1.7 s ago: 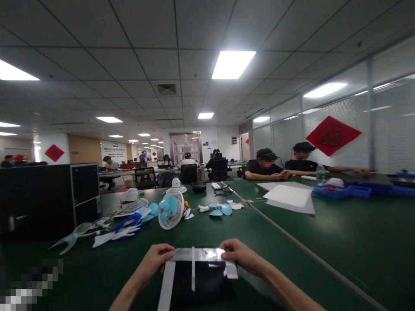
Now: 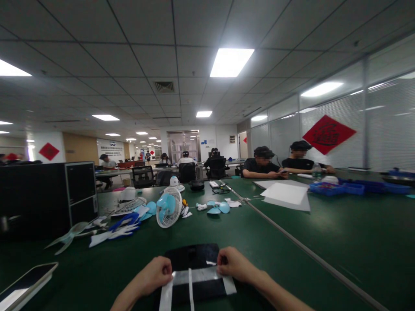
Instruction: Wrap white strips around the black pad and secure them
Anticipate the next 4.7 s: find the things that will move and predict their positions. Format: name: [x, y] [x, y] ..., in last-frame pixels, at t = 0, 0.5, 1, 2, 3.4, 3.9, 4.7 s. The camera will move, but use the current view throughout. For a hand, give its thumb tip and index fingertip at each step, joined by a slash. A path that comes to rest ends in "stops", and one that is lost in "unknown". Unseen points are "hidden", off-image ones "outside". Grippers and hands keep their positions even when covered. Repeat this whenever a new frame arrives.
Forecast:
left hand: [171, 277]/[172, 279] [173, 278]/[182, 272] [177, 280]/[193, 282] [180, 278]/[189, 284] [176, 279]/[189, 283] [176, 280]/[188, 283] [168, 282]/[176, 282]
right hand: [220, 271]/[218, 268] [221, 273]/[218, 267] [216, 268]/[212, 268] outside/[186, 292] [193, 306]/[188, 297] outside/[188, 282] [217, 273]/[219, 281]

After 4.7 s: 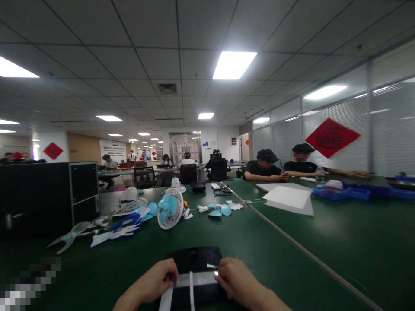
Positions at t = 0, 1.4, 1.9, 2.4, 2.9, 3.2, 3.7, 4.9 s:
black pad: [196, 276] [198, 281] [265, 259] [284, 270] stops
clear band with white strips: [192, 279] [269, 253] [269, 253] [269, 253] [269, 253] [269, 253] [280, 257] hidden
left hand: [169, 284]/[176, 285] [137, 259]/[139, 254] stops
right hand: [218, 276]/[221, 285] [196, 256]/[194, 252] [268, 238]/[267, 240] [292, 248]/[291, 253] [314, 277]/[322, 288] [318, 292]/[316, 289] [310, 285]/[303, 286] unknown

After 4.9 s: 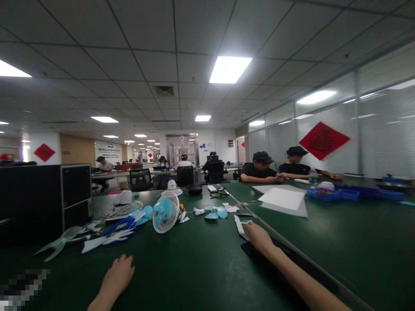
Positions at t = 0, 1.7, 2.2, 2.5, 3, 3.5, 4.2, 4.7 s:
black pad: [279, 269] [199, 283] [192, 282] [190, 280] [188, 274] stops
clear band with white strips: hidden [240, 228] [240, 228] [240, 228] [240, 224] [251, 212] [192, 241] [187, 256]
left hand: [131, 267]/[132, 260] [144, 259]/[142, 253] [174, 279]/[170, 253] [176, 280]/[173, 255] [173, 271]/[169, 252] [173, 269]/[169, 250] [157, 237]/[165, 237] [169, 256]/[167, 264]

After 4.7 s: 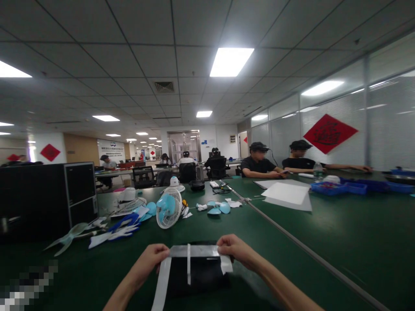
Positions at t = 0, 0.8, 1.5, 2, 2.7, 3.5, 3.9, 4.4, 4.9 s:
clear band with white strips: [190, 251] [192, 272] stops
left hand: [173, 251]/[171, 259] [172, 276]/[170, 280] [175, 278]/[191, 272] [174, 280]/[193, 279] [173, 280]/[192, 279] [174, 279]/[194, 279] [177, 275]/[185, 282] [170, 276]/[180, 279] [168, 277]/[176, 279]
right hand: [220, 252]/[217, 251] [221, 264]/[218, 264] [221, 267]/[218, 263] [196, 305]/[188, 290] outside/[187, 292] [197, 292]/[192, 278] [210, 273]/[210, 279] [219, 264]/[224, 273] [218, 265]/[222, 271]

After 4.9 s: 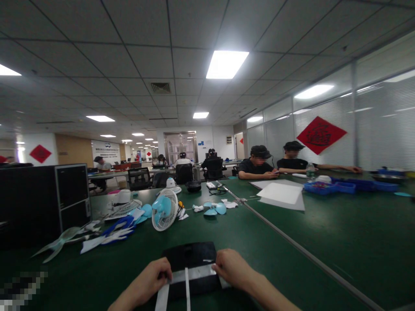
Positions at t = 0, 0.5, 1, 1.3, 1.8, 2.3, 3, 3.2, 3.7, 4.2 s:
black pad: [189, 270] [189, 270] [190, 275] [194, 276] [263, 252] [277, 254] stops
clear band with white strips: [187, 274] [188, 273] [188, 273] [188, 273] [188, 273] [188, 273] [188, 273] [267, 245] [263, 240] [238, 203]
left hand: [164, 280]/[172, 282] [158, 262]/[162, 264] [132, 263]/[135, 255] stops
right hand: [214, 266]/[218, 272] [215, 261]/[213, 265] [190, 255]/[187, 248] [196, 248]/[194, 246] [267, 231]/[265, 233] [283, 236]/[284, 239] [299, 270]/[299, 270] [299, 270]/[297, 267] [281, 252]/[279, 256] [247, 212]/[244, 212]

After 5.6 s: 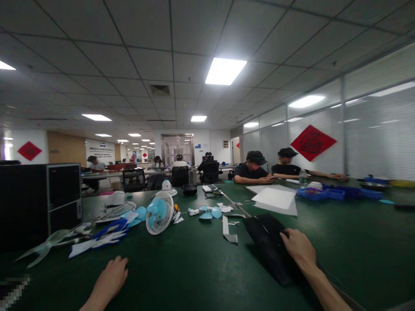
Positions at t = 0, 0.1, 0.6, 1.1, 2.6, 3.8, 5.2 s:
black pad: [270, 247] [265, 243] [201, 277] [188, 281] [185, 270] stops
clear band with white strips: [227, 231] [227, 231] [227, 231] [227, 231] [190, 231] [184, 275] [184, 275]
left hand: [124, 270]/[127, 263] [124, 270]/[127, 263] [145, 259]/[144, 253] [164, 274]/[162, 254] unknown
right hand: [281, 232]/[280, 236] [277, 229]/[275, 232] [200, 253]/[200, 250] [195, 243]/[195, 235] [213, 237]/[212, 240] [213, 267]/[211, 267] [187, 308]/[181, 296]

